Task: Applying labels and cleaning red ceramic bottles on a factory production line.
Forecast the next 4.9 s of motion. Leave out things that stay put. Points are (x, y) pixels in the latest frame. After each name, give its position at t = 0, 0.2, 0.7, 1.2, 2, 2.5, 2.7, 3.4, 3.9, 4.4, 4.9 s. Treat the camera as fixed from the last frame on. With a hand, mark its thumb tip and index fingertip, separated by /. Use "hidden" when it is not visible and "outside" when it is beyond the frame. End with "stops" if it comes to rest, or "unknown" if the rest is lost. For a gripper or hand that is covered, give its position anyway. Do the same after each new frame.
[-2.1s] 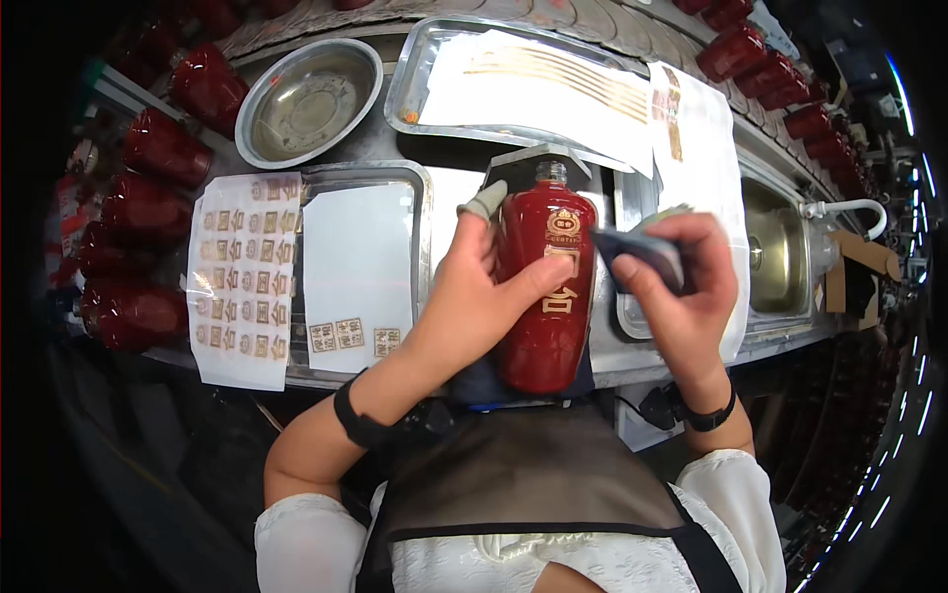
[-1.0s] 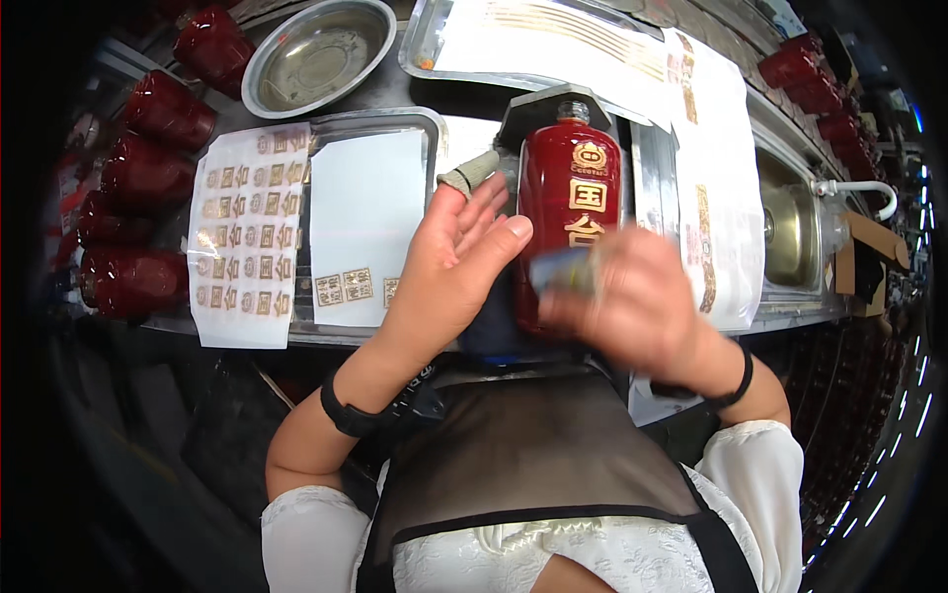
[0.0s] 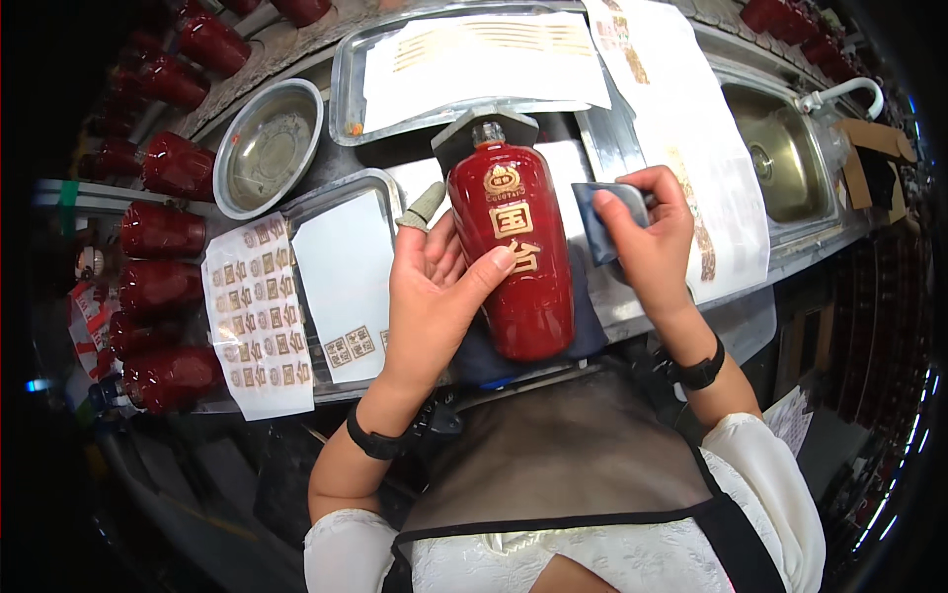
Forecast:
blue scraper: (604, 218) (584, 259) (679, 202) (672, 117) hidden hidden hidden hidden hidden hidden hidden
ornate gold band decal with green seal: (625, 39) (625, 39) (625, 39) (623, 42) (714, 124) (568, 447) (545, 408) (523, 301) stops
left hand: (503, 246)/(453, 185) (506, 207)/(461, 162) (456, 219)/(426, 181) (398, 249)/(399, 222) (387, 255)/(388, 219) (523, 381)/(529, 294) (506, 379)/(499, 280) (462, 301)/(447, 246) (470, 285)/(447, 222) (506, 299)/(446, 199) (511, 303)/(454, 204)
right hand: (599, 199)/(616, 185) (576, 250)/(596, 223) (678, 161)/(675, 177) (638, 89)/(673, 93) (742, 104)/(744, 108) (710, 313)/(714, 309) (650, 357)/(656, 356) (622, 261)/(624, 265) (600, 258)/(603, 260) (568, 273)/(578, 225) (555, 278)/(564, 224)

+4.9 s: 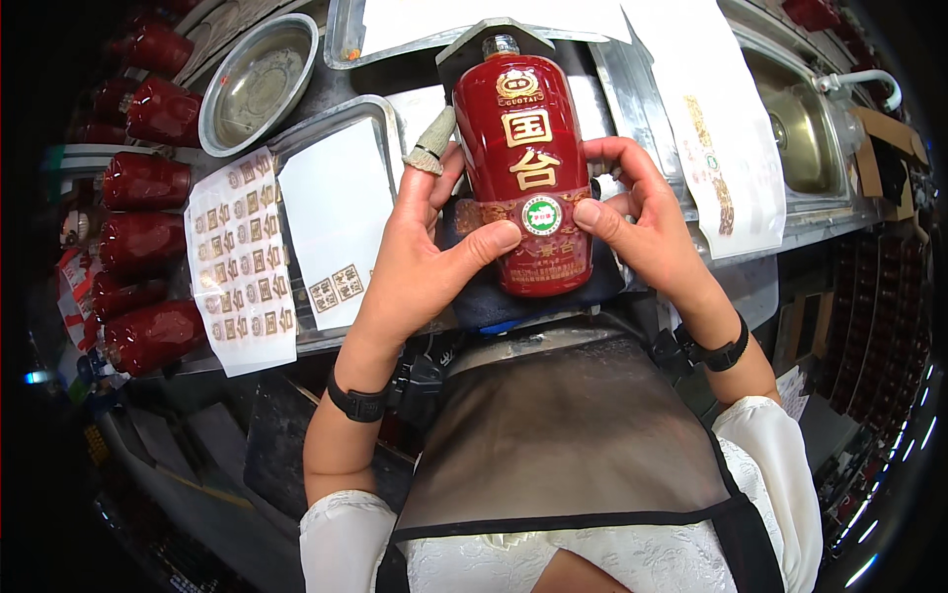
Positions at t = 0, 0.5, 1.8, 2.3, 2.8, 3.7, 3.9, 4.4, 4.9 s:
blue scraper: hidden hidden hidden hidden (645, 184) (573, 272) (536, 318) (580, 304) (633, 248)
left hand: (521, 230)/(458, 124) (522, 226)/(461, 123) (525, 229)/(471, 132) (520, 216)/(465, 123) (544, 224)/(471, 124) (477, 227)/(448, 141) (470, 238)/(436, 152) (512, 246)/(468, 152) (528, 219)/(460, 136)
right hand: (572, 207)/(580, 153) (574, 203)/(577, 151) (575, 206)/(576, 153) (574, 202)/(572, 156) (649, 198)/(669, 129) (598, 291)/(588, 274) (557, 352)/(541, 338) (574, 309)/(575, 288) (618, 226)/(641, 215)

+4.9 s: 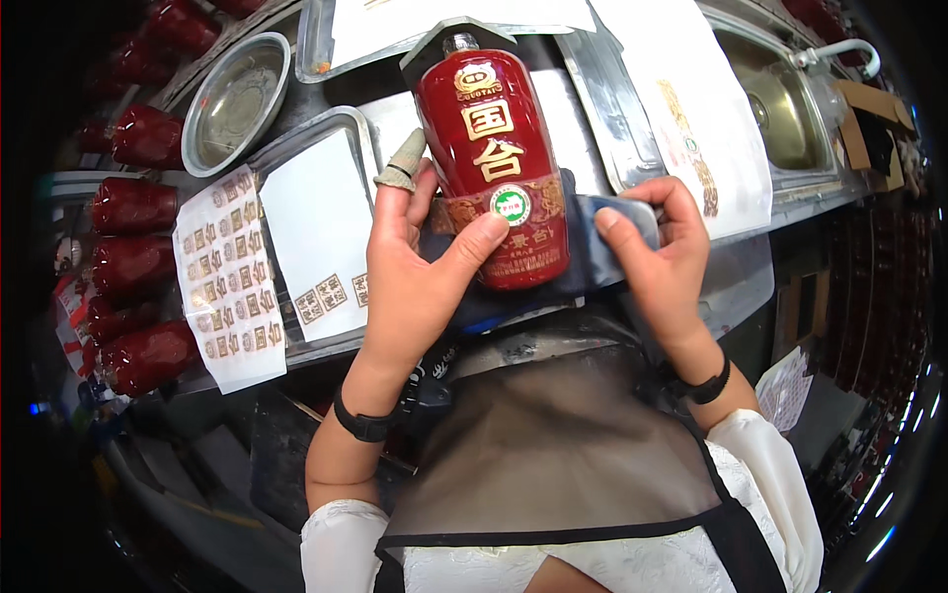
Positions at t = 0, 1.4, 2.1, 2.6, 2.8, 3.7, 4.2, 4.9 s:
blue scraper: (610, 234) (597, 267) (615, 198) (608, 227) (609, 203) (504, 294) (614, 146) (541, 253)
ornate gold band decal with green seal: (510, 206) (515, 209) (519, 212) (533, 204) (539, 204) (536, 202) (531, 203) (520, 208)
left hand: (499, 213)/(428, 138) (481, 211)/(411, 147) (474, 209)/(434, 146) (485, 214)/(436, 136) (518, 194)/(446, 120) (460, 198)/(438, 133) (517, 266)/(438, 136) (537, 286)/(441, 135)
right hand: (593, 213)/(617, 200) (567, 199)/(576, 214) (621, 165)/(622, 153) (584, 232)/(615, 202) (598, 205)/(622, 183) (534, 299)/(516, 297) (578, 154)/(595, 121) (553, 248)/(564, 230)

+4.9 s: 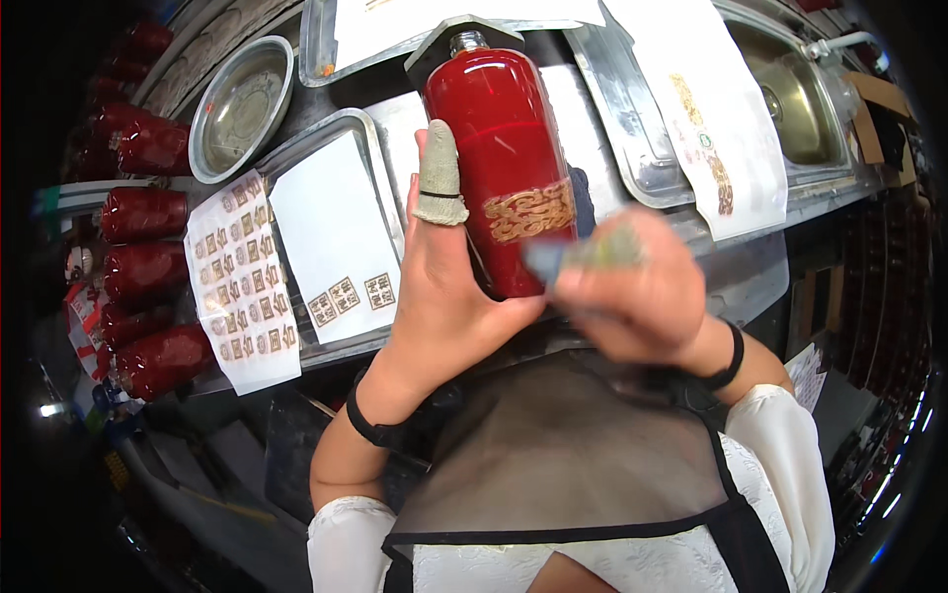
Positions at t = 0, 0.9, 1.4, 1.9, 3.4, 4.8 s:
blue scraper: (551, 261) (639, 199) hidden hidden (600, 223) (568, 297)
ornate gold band decal with green seal: (530, 212) (514, 213) (515, 220) (514, 218) (508, 224) (552, 203)
left hand: (549, 290)/(448, 139) (542, 286)/(434, 145) (493, 209)/(418, 139) (517, 229)/(420, 139) (513, 287)/(418, 147) (536, 284)/(508, 190)
right hand: (563, 255)/(573, 239) (653, 171)/(645, 163) (550, 196)/(569, 184) (551, 213)/(564, 180) (605, 191)/(622, 165) (580, 326)/(575, 327)

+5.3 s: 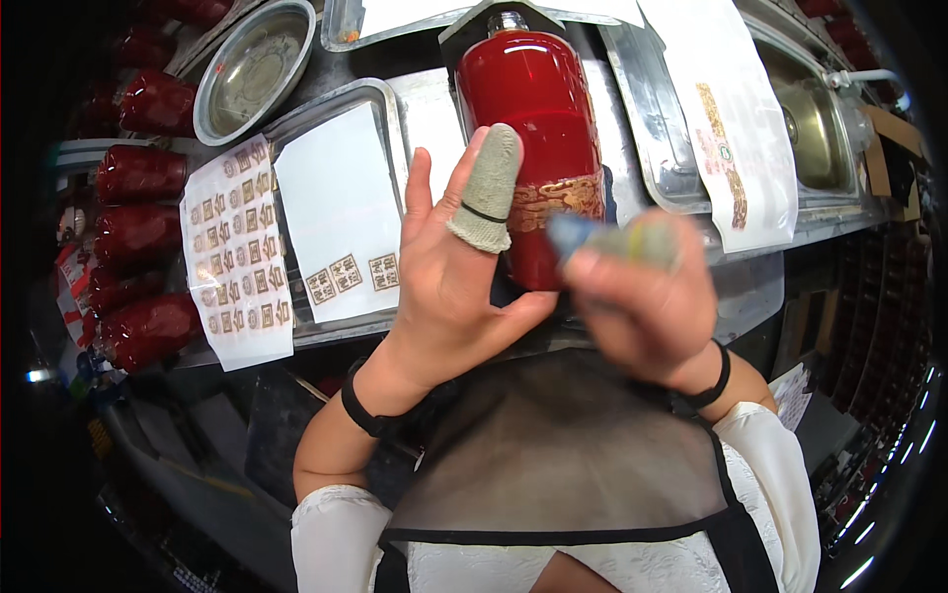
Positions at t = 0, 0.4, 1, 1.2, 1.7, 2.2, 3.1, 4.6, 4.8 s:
red ceramic bottle with gold lettering: (533, 154) (534, 152) (534, 153) (535, 153) (538, 151) (529, 151) (498, 160) (536, 152) (535, 151)
blue scraper: (578, 237) (553, 292) (674, 233) (663, 255) (635, 309) (607, 357) (605, 348) (643, 36) (632, 22)
ornate gold band decal with green seal: (554, 202) (552, 204) (579, 205) (568, 203) (564, 201) (541, 199) (519, 213) (560, 204) (554, 202)
left hand: (534, 280)/(521, 148) (540, 277)/(505, 130) (530, 278)/(548, 184) (528, 279)/(525, 183) (538, 269)/(479, 151) (519, 285)/(493, 158) (541, 270)/(442, 140) (571, 300)/(514, 99) (498, 252)/(397, 89)
right hand: (570, 275)/(567, 264) (575, 277)/(581, 260) (690, 189)/(678, 173) (601, 252)/(607, 213) (557, 302)/(532, 273) (604, 287)/(609, 240) (597, 265)/(601, 229) outside/(642, 1) outside

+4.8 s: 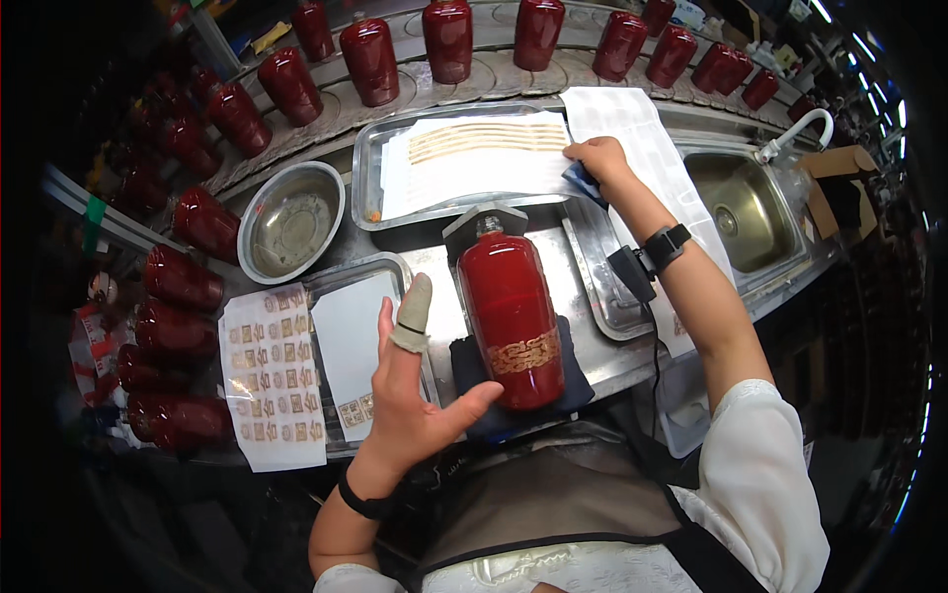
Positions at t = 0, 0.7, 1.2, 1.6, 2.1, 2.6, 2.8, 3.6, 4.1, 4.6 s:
blue scraper: (582, 181) (620, 306) (666, 398) (612, 472) (604, 439) (603, 436) (603, 436) (593, 432) stops
ornate gold band decal with green seal: (523, 353) (523, 353) (523, 353) (523, 353) (523, 353) (522, 347) (521, 346) (521, 339) stops
thin gold strip decal: (489, 150) (527, 216) (586, 386) (545, 428) (529, 388) (542, 386) (542, 386) (537, 389) (521, 391) (528, 389)
left hand: (491, 386)/(426, 287) (488, 222)/(502, 187) (535, 433)/(558, 386) (535, 440)/(533, 387) (489, 399)/(471, 358) (521, 394)/(479, 333) (522, 392)/(480, 333) (519, 395)/(473, 337) (538, 447)/(534, 405) (505, 439)/(491, 396)
right hand: (564, 150)/(571, 161) (564, 216)/(573, 216) (652, 347)/(643, 341) (566, 435)/(573, 431) (571, 390)/(576, 390) (573, 384)/(577, 385) (572, 382)/(576, 384) (549, 385)/(576, 381) stops

